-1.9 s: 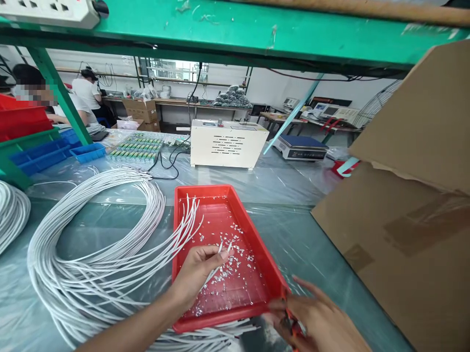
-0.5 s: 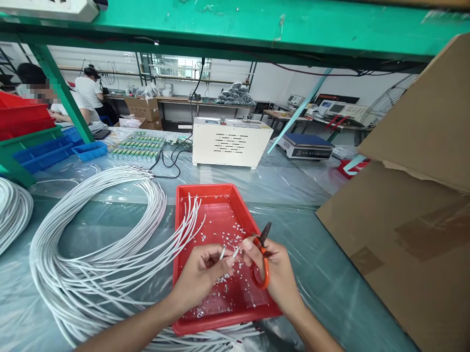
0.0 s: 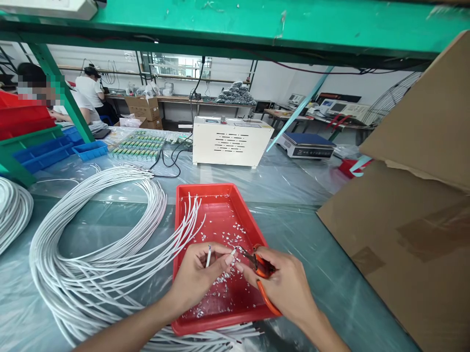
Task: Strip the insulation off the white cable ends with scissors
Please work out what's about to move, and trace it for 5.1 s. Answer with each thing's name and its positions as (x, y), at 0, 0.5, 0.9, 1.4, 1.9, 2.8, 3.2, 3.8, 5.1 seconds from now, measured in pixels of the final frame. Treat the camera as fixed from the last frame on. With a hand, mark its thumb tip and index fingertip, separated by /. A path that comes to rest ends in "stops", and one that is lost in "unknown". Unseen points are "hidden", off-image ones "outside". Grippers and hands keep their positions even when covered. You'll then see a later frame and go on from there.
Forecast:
orange-handled scissors: (261, 274) (260, 276) (259, 278) (257, 283) (267, 272) (256, 266) (259, 264) (262, 277) (237, 315)
white cable: (223, 257) (225, 261) (224, 262) (221, 261) (225, 258) (224, 260) (225, 257) (223, 259) (208, 237)
left hand: (235, 258)/(237, 260) (239, 263)/(244, 269) (239, 267)/(238, 272) (225, 272)/(235, 266) (233, 259)/(232, 264) (230, 263)/(235, 266) (233, 258)/(238, 260) (227, 253)/(239, 279) (215, 243)/(224, 264)
right hand: (240, 265)/(266, 278) (241, 266)/(266, 281) (239, 268)/(266, 286) (234, 271)/(263, 286) (236, 268)/(243, 269) (233, 259)/(238, 260) (236, 256)/(238, 254) (243, 268)/(237, 264) (226, 304)/outside

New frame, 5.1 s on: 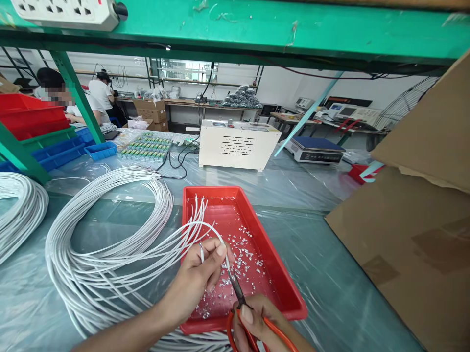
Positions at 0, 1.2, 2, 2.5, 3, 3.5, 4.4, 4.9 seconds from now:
orange-handled scissors: (246, 315) (246, 313) (269, 310) (256, 300) (258, 293) (267, 281) (254, 305) (252, 306)
left hand: (226, 243)/(234, 264) (224, 242)/(232, 260) (235, 256)/(226, 273) (237, 258)/(230, 280) (236, 253)/(240, 278) (235, 249)/(240, 271) (230, 246)/(230, 259) (229, 247)/(230, 260)
right hand: (236, 304)/outside (234, 300)/(241, 337) (244, 290)/(250, 302) (247, 292)/(236, 295) (246, 283)/(247, 291) (242, 275)/(249, 284) (244, 302)/(240, 328) unknown

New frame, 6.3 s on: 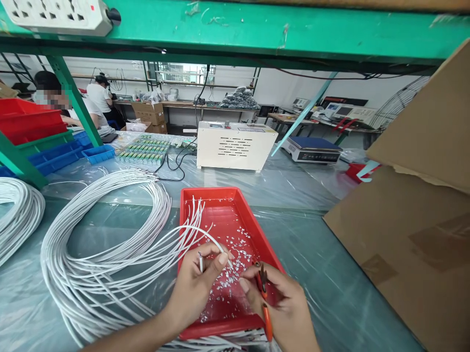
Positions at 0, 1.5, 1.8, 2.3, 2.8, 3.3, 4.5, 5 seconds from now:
orange-handled scissors: (264, 298) (248, 292) (249, 304) (261, 283) (256, 304) (263, 297) hidden hidden
white cable: (216, 243) (218, 256) (215, 243) (217, 242) (222, 248) (213, 249) (208, 246) (207, 247)
left hand: (232, 254)/(234, 261) (233, 268)/(230, 277) (233, 257)/(226, 263) (228, 250)/(223, 260) (233, 258)/(240, 258) (229, 253)/(218, 267) (239, 275)/(227, 279) unknown
right hand: (241, 279)/(245, 287) (245, 288)/(237, 288) (241, 300)/(235, 308) (248, 270)/(247, 277) (252, 287)/(240, 289) (249, 282)/(240, 274) unknown

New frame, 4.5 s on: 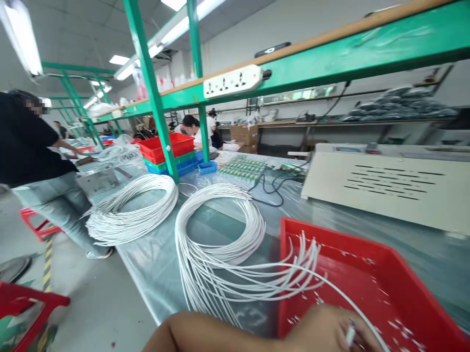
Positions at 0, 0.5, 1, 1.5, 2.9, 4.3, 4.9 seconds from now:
white cable: (351, 303) (356, 305) (362, 307) (361, 305) (385, 321) (382, 310) (384, 309)

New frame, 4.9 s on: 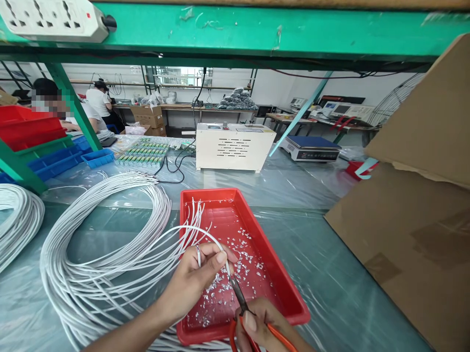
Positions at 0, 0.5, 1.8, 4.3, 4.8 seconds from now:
right hand: (237, 312)/outside (237, 310)/outside (230, 305)/(241, 347) (231, 315)/(243, 342) (226, 306)/(252, 326)

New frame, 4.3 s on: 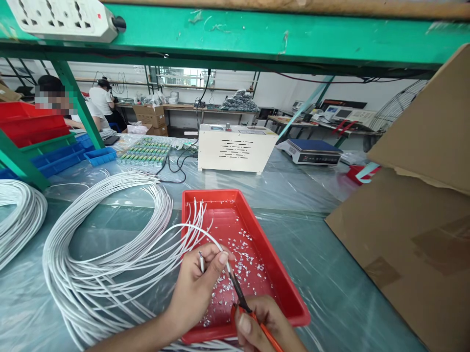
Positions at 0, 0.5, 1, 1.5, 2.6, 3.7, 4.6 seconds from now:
orange-handled scissors: (246, 311) (253, 315) (259, 303) (254, 300) (266, 302) (282, 281) (270, 276)
white cable: (217, 244) (217, 243) (219, 255) (222, 257) (226, 256) (237, 275) (244, 282)
left hand: (229, 250)/(234, 263) (230, 253)/(237, 262) (232, 264)/(236, 274) (236, 267)/(237, 286) (241, 262)/(243, 292) (248, 273)/(254, 292) (251, 287)/(251, 268)
right hand: (235, 314)/(245, 341) (229, 306)/(254, 325) (245, 285)/(239, 283) (256, 295)/(246, 299) (259, 289)/(242, 280) (250, 273)/(255, 278) (251, 264)/(256, 273)

